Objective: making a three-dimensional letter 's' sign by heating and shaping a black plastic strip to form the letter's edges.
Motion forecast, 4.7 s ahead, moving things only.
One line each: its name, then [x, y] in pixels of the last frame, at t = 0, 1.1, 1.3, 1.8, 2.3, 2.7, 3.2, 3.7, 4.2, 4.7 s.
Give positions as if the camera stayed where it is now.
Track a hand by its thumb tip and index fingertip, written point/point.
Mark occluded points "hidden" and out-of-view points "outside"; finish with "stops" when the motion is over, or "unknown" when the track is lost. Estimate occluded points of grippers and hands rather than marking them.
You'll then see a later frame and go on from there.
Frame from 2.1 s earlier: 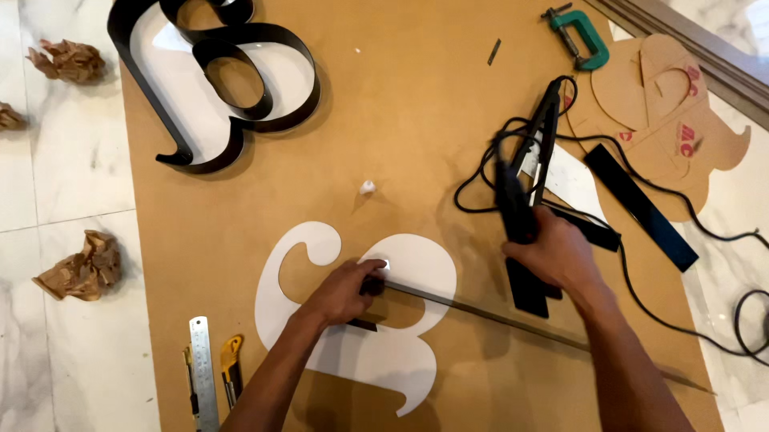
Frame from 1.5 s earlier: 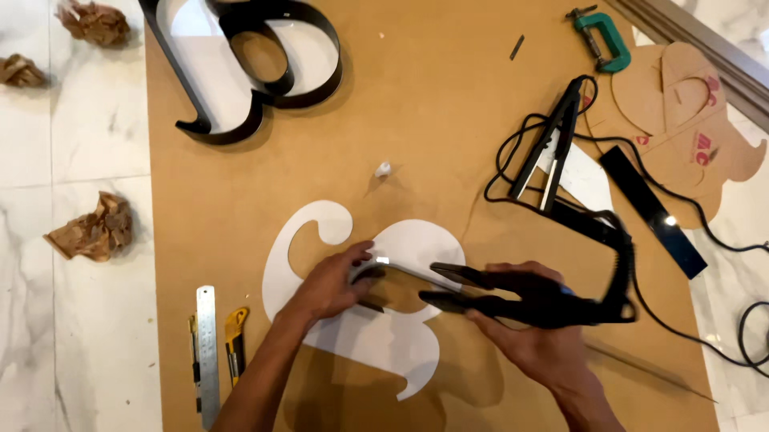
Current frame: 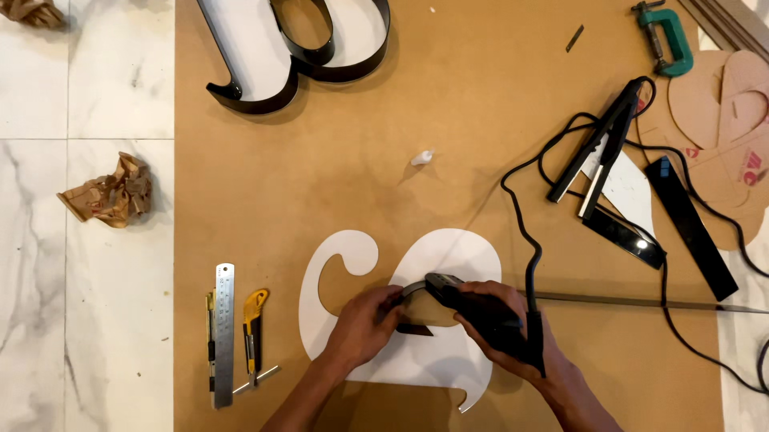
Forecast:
left hand: [399, 306]/[404, 292] [412, 292]/[417, 290] [411, 290]/[417, 288] [414, 289]/[417, 289] [416, 289]/[419, 288] [415, 289]/[416, 290] [417, 290]/[416, 288] [393, 284]/[400, 282] [395, 337]/[381, 295] [396, 342]/[388, 300]

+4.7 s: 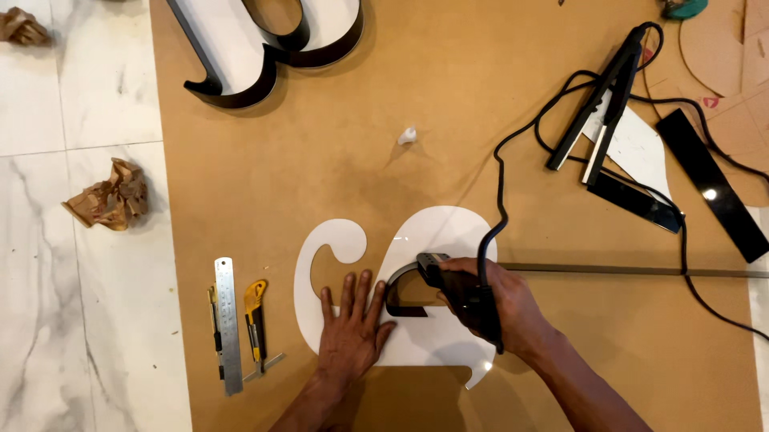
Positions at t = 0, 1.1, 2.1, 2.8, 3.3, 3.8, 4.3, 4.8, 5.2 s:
black wide-plate hair straightener: [463, 294] [483, 131] stops
long black plastic strip: [533, 268] [526, 267] [529, 261] [533, 263] [529, 267] [529, 266] [528, 276] [526, 285] [527, 289]
right hand: [442, 298]/[448, 264] [463, 120]/[503, 121] [461, 265]/[446, 261] [441, 269]/[427, 255] [435, 263]/[432, 266] [426, 263]/[427, 264] [427, 266]/[429, 267] [422, 266]/[429, 271] [430, 271]/[429, 266]

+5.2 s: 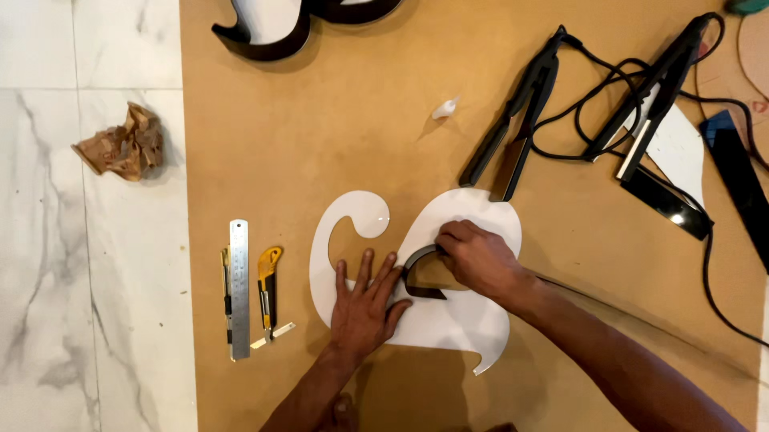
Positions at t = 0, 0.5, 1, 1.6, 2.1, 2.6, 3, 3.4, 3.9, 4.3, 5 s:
long black plastic strip: [548, 280] [548, 267] [552, 266] [554, 269] [565, 264] [554, 260] [546, 262] [532, 260] [529, 261] [531, 263] [542, 265]
left hand: [412, 300]/[401, 265] [426, 280]/[415, 240] [423, 265]/[437, 244] [421, 271]/[437, 243] [428, 255]/[435, 221] [414, 312]/[388, 235] [402, 290]/[384, 247] [406, 288]/[386, 247] [403, 285]/[386, 245] [403, 285]/[386, 245] [405, 287]/[389, 250]
right hand: [448, 252]/[448, 247] [461, 249]/[446, 241] [467, 248]/[462, 249] [470, 256]/[467, 244] [483, 253]/[480, 245] [457, 253]/[449, 234] [432, 250]/[430, 253] [427, 250]/[429, 253] [427, 248]/[433, 258] [425, 247]/[427, 252] [443, 246]/[442, 244]

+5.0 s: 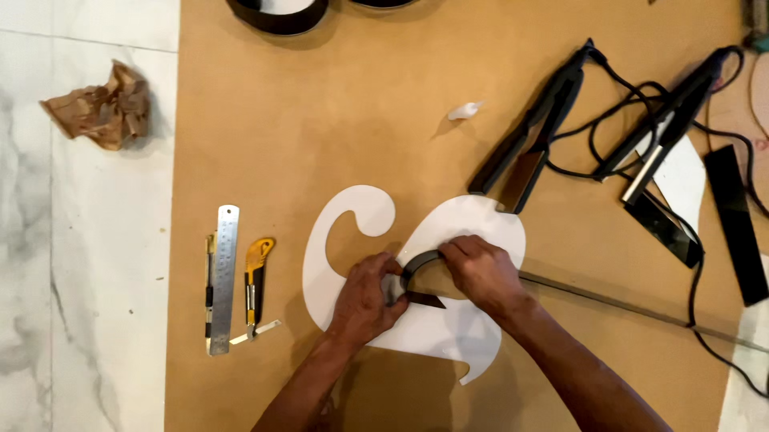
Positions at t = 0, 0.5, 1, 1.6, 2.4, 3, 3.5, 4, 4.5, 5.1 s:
black wide-plate hair straightener: [536, 130] [536, 130] [603, 154] [560, 325] [519, 296] [513, 290] [510, 289] [513, 285] [516, 288] [511, 293]
long black plastic strip: [548, 283] [557, 285] [558, 283] [576, 283] [593, 291] [588, 283] [585, 282] [589, 285] stops
left hand: [403, 293]/[392, 253] [405, 299]/[400, 257] [416, 304]/[397, 266] [425, 307]/[398, 253] [417, 293]/[407, 264] [429, 250]/[431, 251] [434, 252]/[435, 253] [430, 252]/[429, 252] stops
right hand: [447, 253]/[445, 251] [529, 139]/[562, 140] [577, 165]/[585, 153] [511, 317]/[542, 272] [491, 292]/[509, 262] [488, 289]/[504, 258] [484, 291]/[502, 259] [489, 292]/[499, 255] [485, 289]/[500, 257] [480, 290]/[492, 259]

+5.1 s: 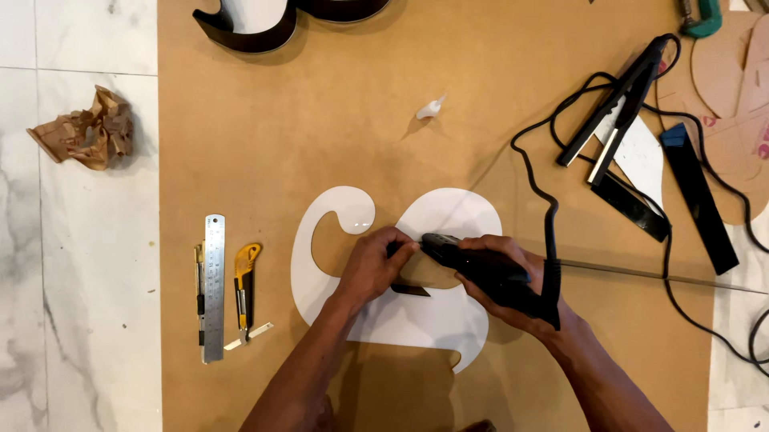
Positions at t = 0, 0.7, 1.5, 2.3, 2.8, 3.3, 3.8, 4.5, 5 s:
long black plastic strip: [565, 263] [554, 259] [563, 261] [539, 248] [535, 244] [534, 248] [535, 247] [551, 256] [549, 264]
left hand: [415, 245]/[412, 248] [419, 248]/[413, 247] [419, 247]/[414, 246] [405, 249]/[407, 255] [403, 251]/[406, 255] [389, 279]/[390, 270] [389, 279]/[377, 249] [370, 320]/[369, 284] [396, 324]/[370, 275]

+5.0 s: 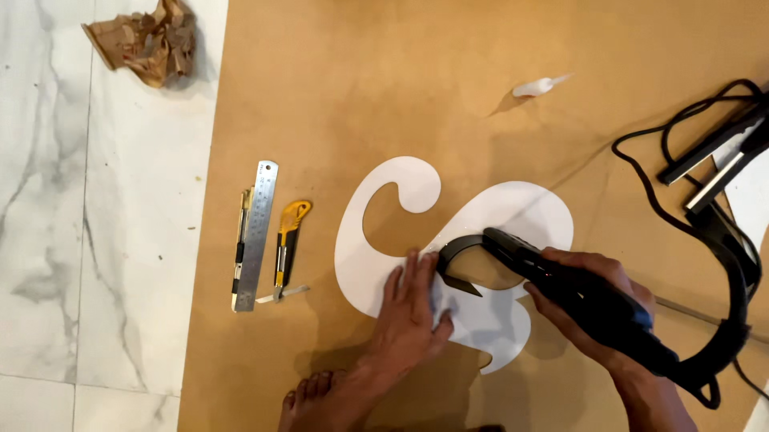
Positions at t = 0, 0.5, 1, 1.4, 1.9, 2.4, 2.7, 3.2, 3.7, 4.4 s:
black wide-plate hair straightener: [583, 300] [584, 302] [581, 301] [582, 295] [590, 294] [594, 290] [586, 294] [579, 287] [579, 288] [586, 308]
long black plastic strip: [661, 302] [664, 308] [664, 303] [683, 306] [688, 318] [716, 348] [702, 355] [723, 357] [725, 346] [759, 314]
left hand: [443, 315]/[427, 258] [461, 333]/[435, 277] [465, 373]/[460, 315] [412, 325]/[405, 327] [568, 311]/[609, 263] [580, 315]/[611, 268] [573, 312]/[600, 263] [586, 320]/[603, 269] [575, 323]/[594, 267] [587, 310]/[630, 267]
right hand: [530, 290]/[565, 256] [530, 291]/[566, 258] [530, 293]/[556, 257] [544, 291]/[565, 258] [551, 297]/[592, 241] [572, 317]/[623, 245] [559, 304]/[605, 249] [564, 306]/[613, 248] [565, 307]/[610, 247] [572, 303]/[600, 245]

